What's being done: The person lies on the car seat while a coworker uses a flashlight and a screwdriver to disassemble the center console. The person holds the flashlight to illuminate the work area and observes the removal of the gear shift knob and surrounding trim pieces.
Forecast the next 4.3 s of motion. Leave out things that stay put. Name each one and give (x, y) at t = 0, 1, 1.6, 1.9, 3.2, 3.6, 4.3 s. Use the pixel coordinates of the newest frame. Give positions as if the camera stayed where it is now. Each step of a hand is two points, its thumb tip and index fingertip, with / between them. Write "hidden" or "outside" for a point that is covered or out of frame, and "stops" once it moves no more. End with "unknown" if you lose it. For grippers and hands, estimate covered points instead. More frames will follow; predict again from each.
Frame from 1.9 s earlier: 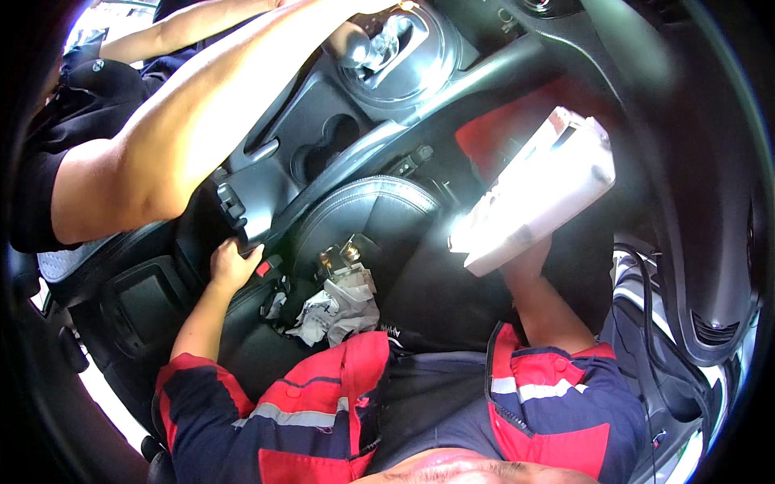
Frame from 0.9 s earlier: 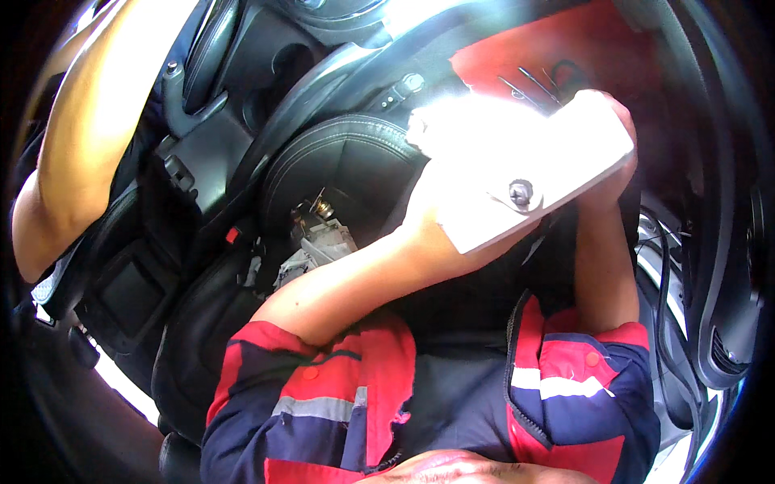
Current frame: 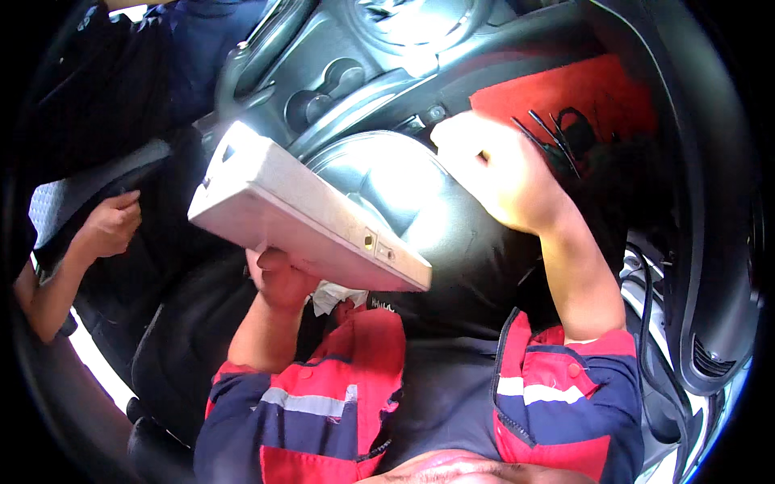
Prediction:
white rectangular LED work light: (303, 215) (194, 291) (219, 249) (237, 245) (196, 262) (201, 257) (204, 262)
left hand: (250, 272)/(285, 187) (169, 310)/(177, 256) (189, 186)/(195, 177) (193, 196)/(195, 190) (161, 266)/(179, 233) (164, 256)/(180, 229) (167, 262)/(185, 233)
right hand: (449, 155)/(447, 149) (277, 182)/(268, 155) (345, 129)/(355, 119) (344, 128)/(354, 114) (289, 173)/(292, 137) (298, 178)/(296, 147) (301, 173)/(297, 147)

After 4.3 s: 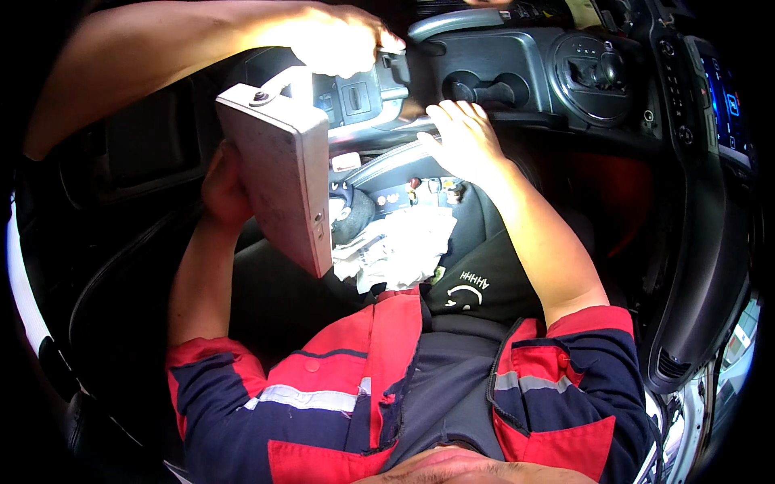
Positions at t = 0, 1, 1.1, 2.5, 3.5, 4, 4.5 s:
white rectangular LED work light: (279, 173) (287, 181) (287, 181) (579, 197) (512, 175) (403, 144) (403, 191)
black-handled screwdriver: hidden hidden hidden (566, 210) (581, 166) (576, 96) (618, 190)
left hand: (214, 145)/(267, 119) (228, 153)/(281, 134) (227, 153)/(281, 134) (592, 187)/(557, 160) (501, 181)/(468, 129) (341, 163)/(351, 108) (352, 215)/(360, 144)
right hand: (428, 136)/(434, 112) (525, 125)/(536, 107) (525, 124)/(537, 107) (566, 222)/(568, 220) (589, 180)/(590, 174) (585, 108)/(583, 102) (609, 197)/(618, 193)

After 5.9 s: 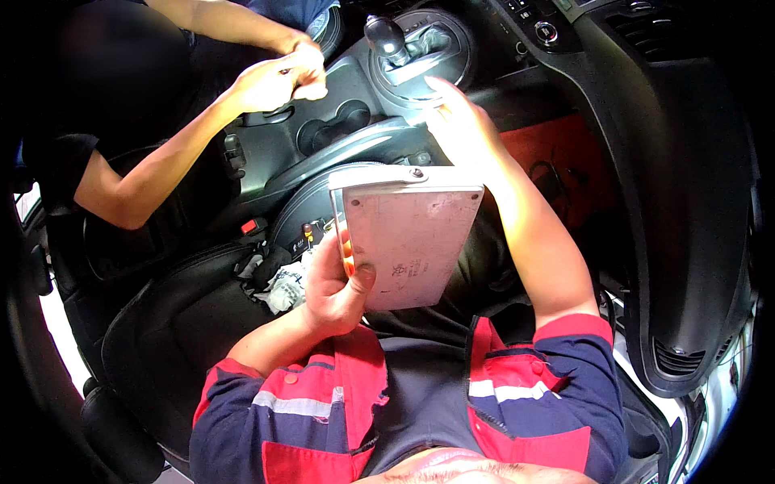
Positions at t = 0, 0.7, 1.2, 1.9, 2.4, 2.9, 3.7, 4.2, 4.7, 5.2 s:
white rectangular LED work light: (406, 238) (401, 240) (416, 237) (435, 234) (427, 232) (434, 233) (447, 231) (454, 230) (539, 225) (567, 300)
left hand: (370, 272)/(361, 223) (363, 270)/(357, 226) (377, 269)/(373, 222) (394, 266)/(393, 214) (392, 260)/(389, 217) (399, 265)/(393, 213) unknown
right hand: (431, 114)/(431, 91) (431, 115)/(430, 102) (436, 188)/(430, 186) (432, 187)/(417, 175) (435, 186)/(422, 176) (434, 186)/(421, 172) (436, 184)/(421, 170) (506, 180)/(466, 179) (591, 222)/(559, 206) (640, 305)/(607, 261)

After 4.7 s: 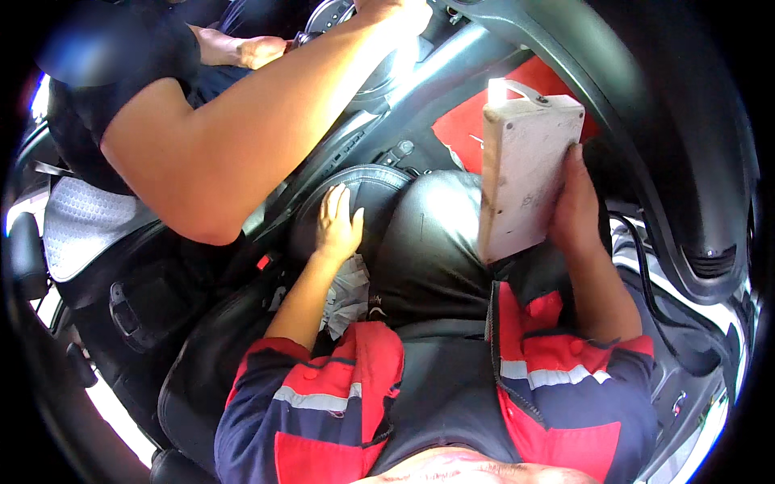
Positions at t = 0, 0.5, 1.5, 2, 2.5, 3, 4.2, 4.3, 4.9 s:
white rectangular LED work light: (527, 169) (577, 230) (547, 112) (507, 86) (514, 94) (507, 98) (499, 106) (498, 103) (494, 102)
left hand: (366, 209)/(354, 187) (368, 204)/(356, 168) (359, 219)/(350, 180) (361, 200)/(352, 178) (382, 188)/(380, 173) (381, 190)/(380, 174) (381, 197)/(379, 176) stops
right hand: (575, 146)/(541, 144) (650, 206)/(602, 175) (590, 85)/(509, 75) (532, 55)/(474, 65) (543, 61)/(498, 74) (531, 61)/(488, 71) (531, 67)/(482, 64) stops

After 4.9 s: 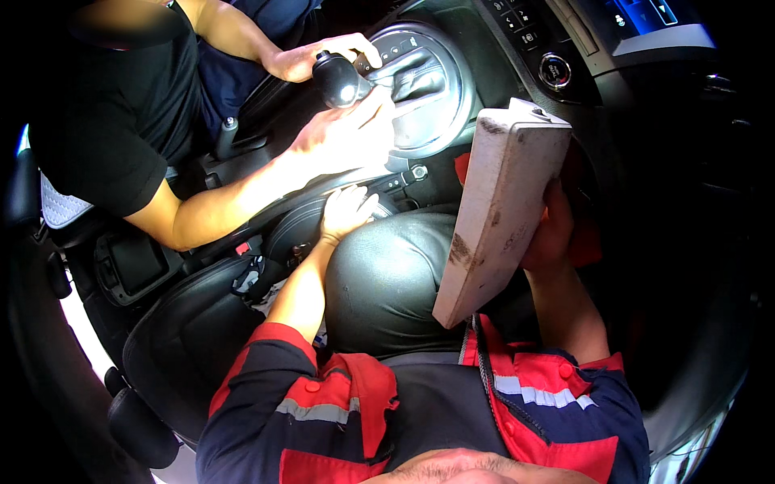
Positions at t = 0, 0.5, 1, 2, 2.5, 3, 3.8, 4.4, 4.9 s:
right hand: (564, 180)/(508, 157) (545, 178)/(491, 157) (554, 178)/(502, 159) stops

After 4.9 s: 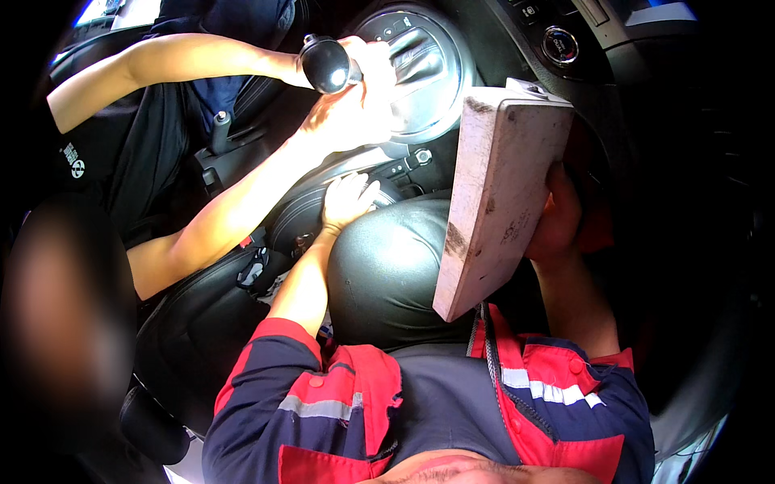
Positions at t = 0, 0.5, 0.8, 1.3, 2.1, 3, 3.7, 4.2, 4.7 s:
white rectangular LED work light: (503, 195) (504, 192) (505, 193) (504, 200) (502, 204) (485, 200) hidden hidden hidden

